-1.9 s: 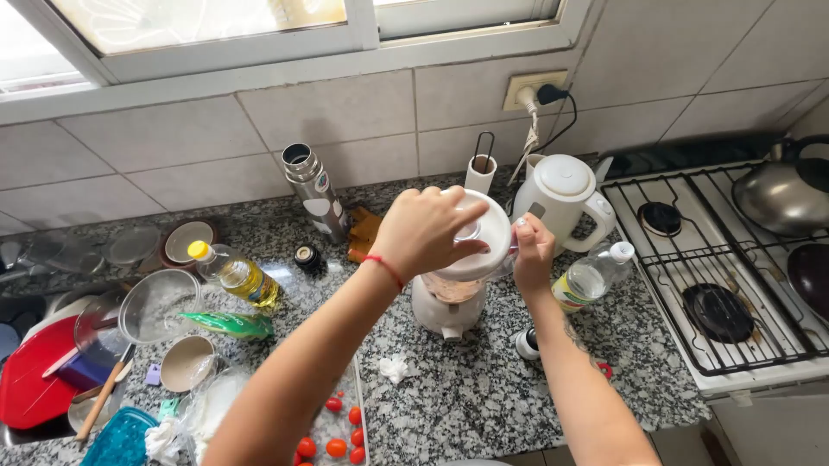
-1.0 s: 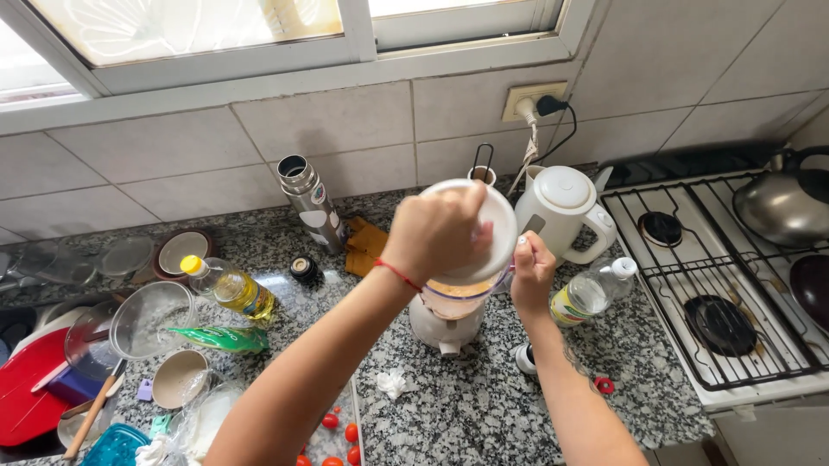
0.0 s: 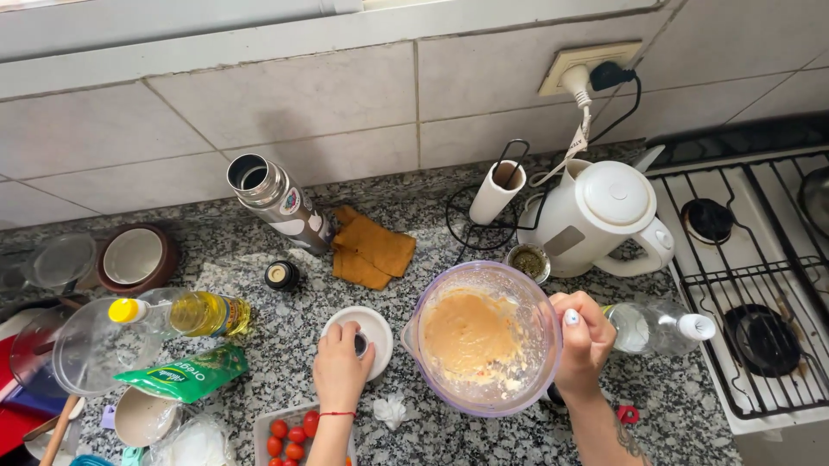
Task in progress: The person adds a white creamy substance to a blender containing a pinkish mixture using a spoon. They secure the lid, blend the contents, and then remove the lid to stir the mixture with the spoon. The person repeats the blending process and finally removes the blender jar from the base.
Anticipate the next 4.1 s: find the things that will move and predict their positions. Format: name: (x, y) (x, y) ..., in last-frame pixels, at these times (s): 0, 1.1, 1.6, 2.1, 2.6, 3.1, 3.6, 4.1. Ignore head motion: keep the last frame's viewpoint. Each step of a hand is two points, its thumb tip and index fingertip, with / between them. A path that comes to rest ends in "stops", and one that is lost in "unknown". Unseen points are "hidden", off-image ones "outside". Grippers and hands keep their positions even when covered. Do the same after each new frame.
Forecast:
white round blender lid: (358, 344) (470, 338) (489, 303) (489, 299) (503, 335) (492, 341) (481, 302) (482, 305)
left hand: (370, 346)/(356, 333) (511, 370)/(464, 335) (531, 323)/(503, 297) (520, 330)/(508, 299) (565, 398)/(573, 285) (437, 453)/(385, 319) (505, 422)/(411, 317) (505, 394)/(420, 320)
right hand: (566, 314)/(551, 331) (573, 323)/(559, 338) (572, 308)/(554, 325) (572, 304)/(557, 328) (626, 328)/(600, 285) (464, 426)/(434, 330) (459, 338)/(457, 302) (459, 336)/(468, 313)

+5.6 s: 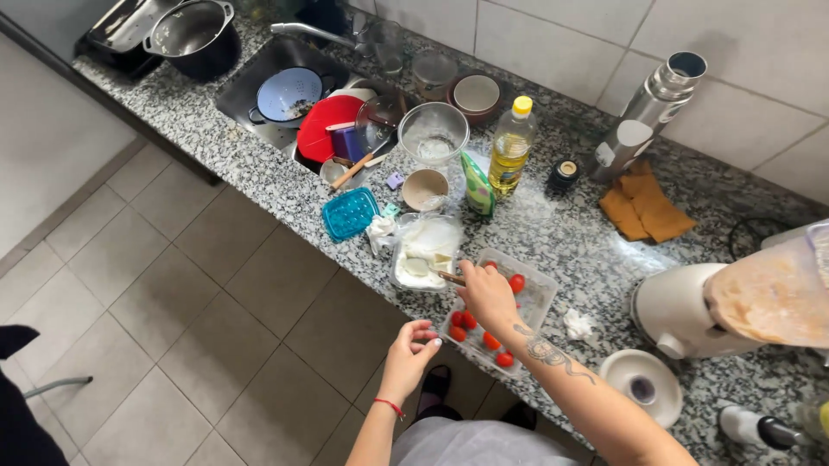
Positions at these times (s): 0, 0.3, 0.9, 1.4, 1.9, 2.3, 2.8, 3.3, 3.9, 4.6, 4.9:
metal spoon with wooden handle: (447, 276) (423, 265) (438, 259) (438, 245) (432, 243) (397, 252) (408, 255) (408, 251) (431, 262) (444, 265) (442, 266)
left hand: (436, 341)/(431, 326) (393, 312)/(387, 293) (385, 292)/(374, 269) (392, 297)/(385, 279) (397, 296)/(385, 275) (413, 296)/(381, 268) (415, 294)/(391, 266) (418, 294)/(395, 267) (417, 298)/(396, 267) (411, 307)/(389, 269) (404, 306)/(385, 268)
right hand: (461, 290)/(464, 275) (451, 281)/(445, 270) (474, 286)/(468, 285) (485, 285)/(476, 261) (464, 271)/(469, 259) (418, 258)/(415, 255) (427, 273)/(429, 270) (424, 258)/(431, 254) (456, 262)/(455, 264) (485, 271)/(479, 271) (484, 275)/(479, 273)

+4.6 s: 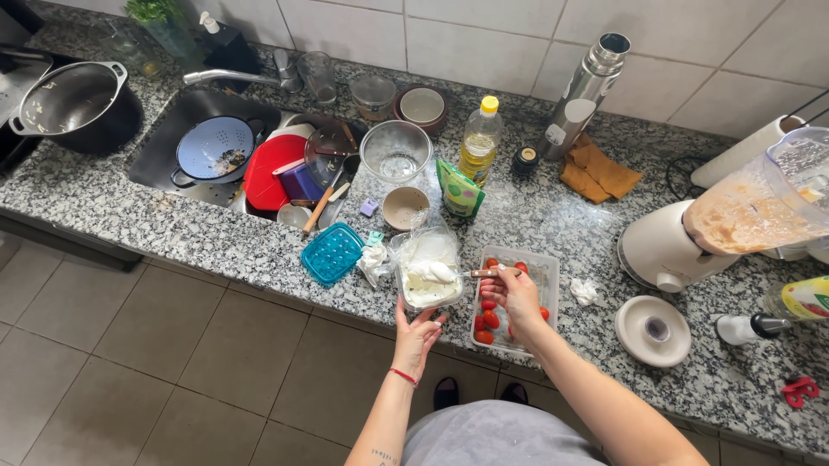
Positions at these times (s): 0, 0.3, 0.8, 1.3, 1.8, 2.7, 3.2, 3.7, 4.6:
metal spoon with wooden handle: (469, 273) (469, 274) (466, 275) (511, 268) outside outside outside outside outside
left hand: (440, 326)/(399, 296) (432, 328)/(395, 297) (425, 327)/(398, 297) (404, 304)/(388, 293) (581, 282)/(565, 266) (684, 291)/(654, 269) (753, 249)/(705, 200) outside/(782, 122) (795, 211)/(789, 168)
right hand: (500, 268)/(492, 270) (501, 272)/(493, 272) (496, 280)/(488, 278) (545, 298)/(528, 279) outside outside outside outside outside

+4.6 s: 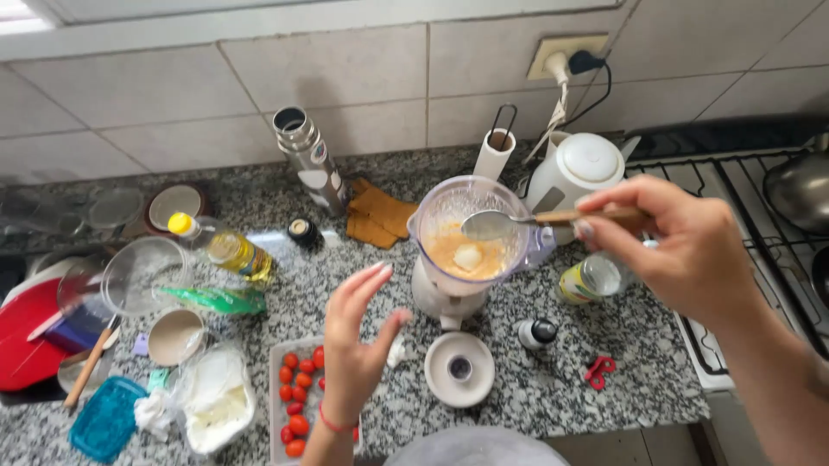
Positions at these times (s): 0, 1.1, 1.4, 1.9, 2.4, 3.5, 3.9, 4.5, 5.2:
metal spoon with wooden handle: (551, 219) (478, 193) (488, 174) (464, 163) (437, 173) (467, 160) (455, 168) (479, 154) (471, 161)
table knife with wooden handle: hidden hidden hidden hidden hidden hidden (586, 455) (543, 225) (519, 216)
white cutlery drawer: hidden hidden hidden (602, 453) outside outside outside hidden hidden
left hand: (405, 313)/(386, 270) (487, 206)/(486, 188) (494, 191)/(493, 174) (472, 164)/(465, 150) (445, 163)/(444, 147) (478, 162)/(475, 151) (469, 163)/(464, 141) (491, 149)/(492, 134) (486, 154)/(482, 146)
right hand: (584, 235)/(583, 211) (629, 462)/(618, 455) (550, 452)/(565, 429) outside outside (575, 430)/(567, 429) outside/(591, 459) (584, 240)/(554, 224) (558, 221)/(529, 212)

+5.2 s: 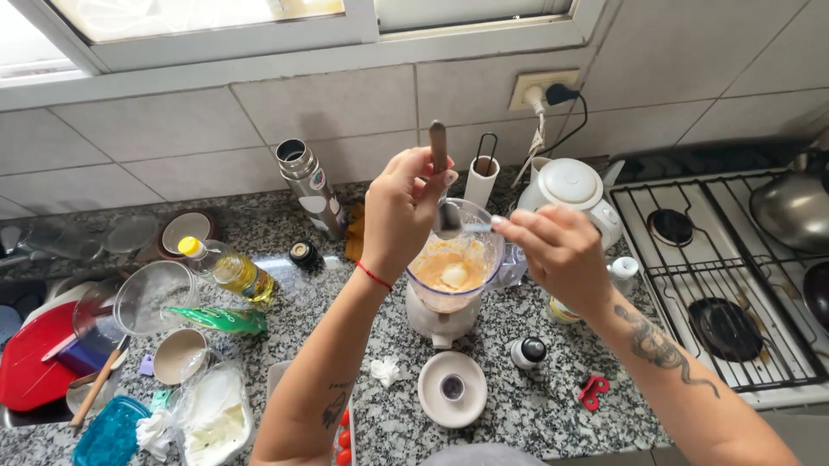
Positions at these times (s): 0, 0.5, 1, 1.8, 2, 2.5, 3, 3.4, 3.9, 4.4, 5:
metal spoon with wooden handle: (442, 179) (448, 188) (443, 193) (430, 192) (430, 189) (431, 179) (422, 181) (410, 178) (398, 172) (394, 178) (400, 183)
table knife with wooden handle: (490, 228) (495, 224) (492, 238) (501, 246) (494, 237) (490, 241) (494, 232) (493, 241) (499, 238) stops
left hand: (454, 172)/(450, 166) (464, 185)/(456, 172) (454, 188)/(452, 177) (424, 193)/(439, 160) (423, 189)/(440, 168) (423, 175)/(440, 159) (410, 175)/(430, 160) (398, 174)/(417, 157) (385, 171)/(402, 155) (385, 178)/(403, 162) (389, 184)/(407, 167)
right hand: (524, 231)/(499, 224) (527, 230)/(502, 221) (519, 239)/(495, 236) (529, 241)/(511, 241) (516, 229)/(501, 229) (514, 237)/(495, 239) (517, 225)/(503, 230) (512, 232)/(501, 236) (522, 235)/(506, 230) (528, 243)/(507, 239) (526, 242)/(517, 227)

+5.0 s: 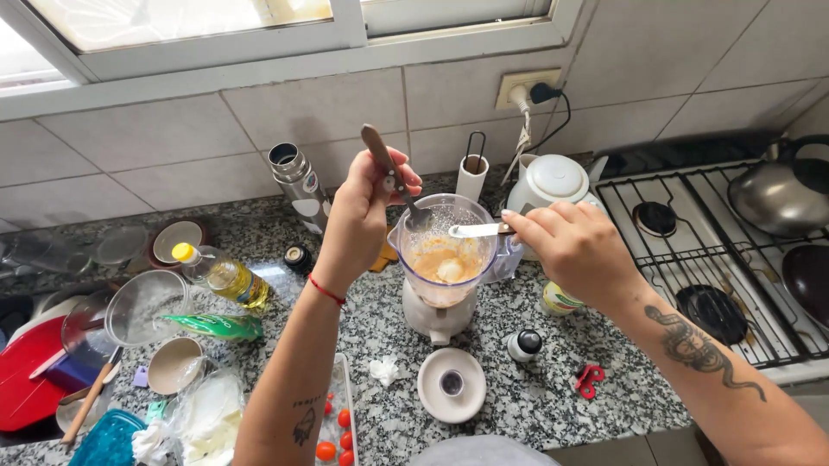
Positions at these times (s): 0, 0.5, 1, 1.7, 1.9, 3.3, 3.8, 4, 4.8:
white round blender lid: (451, 384) (451, 384) (451, 384) (451, 384) (451, 384) (345, 248) (456, 231) (457, 229) (452, 234)
metal spoon with wooden handle: (396, 179) (392, 177) (431, 195) (477, 258) (484, 245) (574, 193) (619, 214) (639, 233) (641, 260)
table knife with wooden handle: (499, 229) (548, 321) (599, 414) (548, 405) stops
left hand: (386, 180)/(403, 162) (388, 195)/(404, 172) (429, 204)/(433, 186) (488, 270)/(493, 263) (446, 283)/(433, 254) (358, 263)/(326, 229) (474, 241)/(446, 212) (477, 236)/(441, 214) (449, 254)/(466, 218)
right hand: (520, 232)/(511, 218) outside/(668, 457) (635, 440)/(617, 427) (472, 285)/(485, 258) (538, 255)/(530, 257) (579, 219)/(572, 231) (620, 247)/(605, 256) (642, 266)/(623, 274) (648, 302)/(625, 308)

